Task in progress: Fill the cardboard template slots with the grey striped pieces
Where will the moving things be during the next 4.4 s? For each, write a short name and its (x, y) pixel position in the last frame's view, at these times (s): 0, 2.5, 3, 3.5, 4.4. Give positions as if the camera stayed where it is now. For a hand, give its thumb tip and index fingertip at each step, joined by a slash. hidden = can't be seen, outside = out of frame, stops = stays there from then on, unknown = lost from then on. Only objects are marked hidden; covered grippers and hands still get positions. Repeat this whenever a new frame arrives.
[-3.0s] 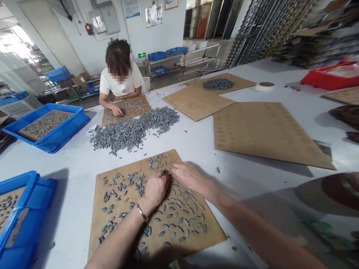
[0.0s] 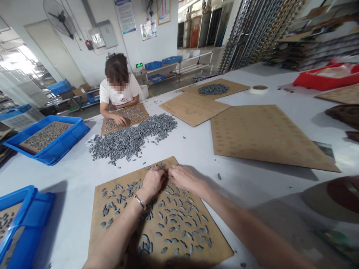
small grey striped piece: hidden (179, 170) (178, 173) (171, 179) hidden
left hand: (162, 177)/(165, 179) (78, 212)/(78, 215) unknown
right hand: (173, 177)/(172, 178) (180, 168)/(179, 172) (181, 172)/(179, 175) (172, 179)/(176, 183) (174, 164)/(175, 168)

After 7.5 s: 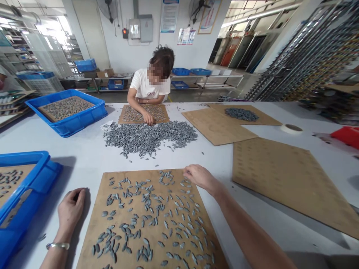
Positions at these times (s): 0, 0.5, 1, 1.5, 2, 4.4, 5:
left hand: (84, 191)/(85, 192) (84, 191)/(85, 192) (84, 191)/(85, 193) (85, 191)/(85, 192) (84, 191)/(85, 192) (155, 175)/(158, 177) (159, 180)/(160, 181)
right hand: (185, 174)/(185, 176) (182, 172)/(179, 173) (182, 172)/(181, 174) (174, 175)/(174, 178) (187, 174)/(185, 176) (175, 179)/(174, 181) (173, 172)/(171, 173)

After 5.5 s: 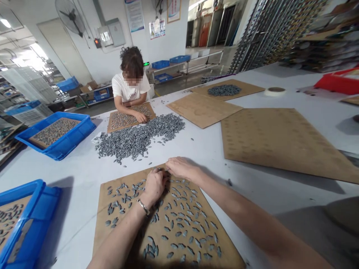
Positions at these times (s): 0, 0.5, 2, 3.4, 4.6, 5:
left hand: (164, 178)/(166, 179) (150, 178)/(154, 179) (151, 173)/(153, 175) (160, 178)/(160, 179) (154, 177)/(156, 179) (156, 177)/(157, 179)

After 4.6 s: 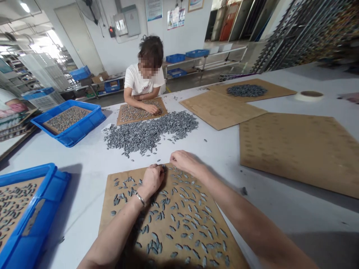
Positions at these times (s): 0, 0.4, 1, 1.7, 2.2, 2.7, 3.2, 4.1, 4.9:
small grey striped piece: hidden hidden (157, 163) (164, 162) (175, 165) hidden hidden hidden hidden
left hand: (161, 173)/(163, 175) (163, 174)/(164, 175) (154, 167)/(156, 169) (159, 166)/(159, 167) (164, 177)/(166, 180) (161, 170)/(162, 171) (161, 169)/(164, 170) (133, 200)/(137, 201) (158, 198)/(160, 200)
right hand: (174, 161)/(172, 165) (170, 165)/(171, 166) (169, 164)/(169, 167) (169, 164)/(168, 165) (178, 165)/(176, 166) (175, 162)/(174, 166) (189, 169)/(187, 174) (171, 186)/(170, 184) (171, 197)/(170, 197)

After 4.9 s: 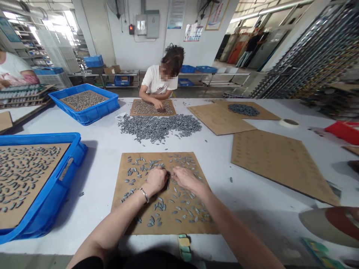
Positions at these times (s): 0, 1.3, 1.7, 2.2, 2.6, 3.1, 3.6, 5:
left hand: (164, 175)/(164, 178) (164, 162)/(164, 164) (157, 169)/(158, 173) (167, 175)/(167, 178) (172, 176)/(170, 179) (167, 169)/(167, 173) (149, 176)/(151, 179) (146, 181)/(147, 187)
right hand: (174, 176)/(173, 177) (186, 179)/(184, 181) (176, 178)/(174, 180) (184, 176)/(182, 181) (195, 183)/(191, 184) (196, 190)/(191, 192) (178, 183)/(176, 187) (170, 186)/(170, 191)

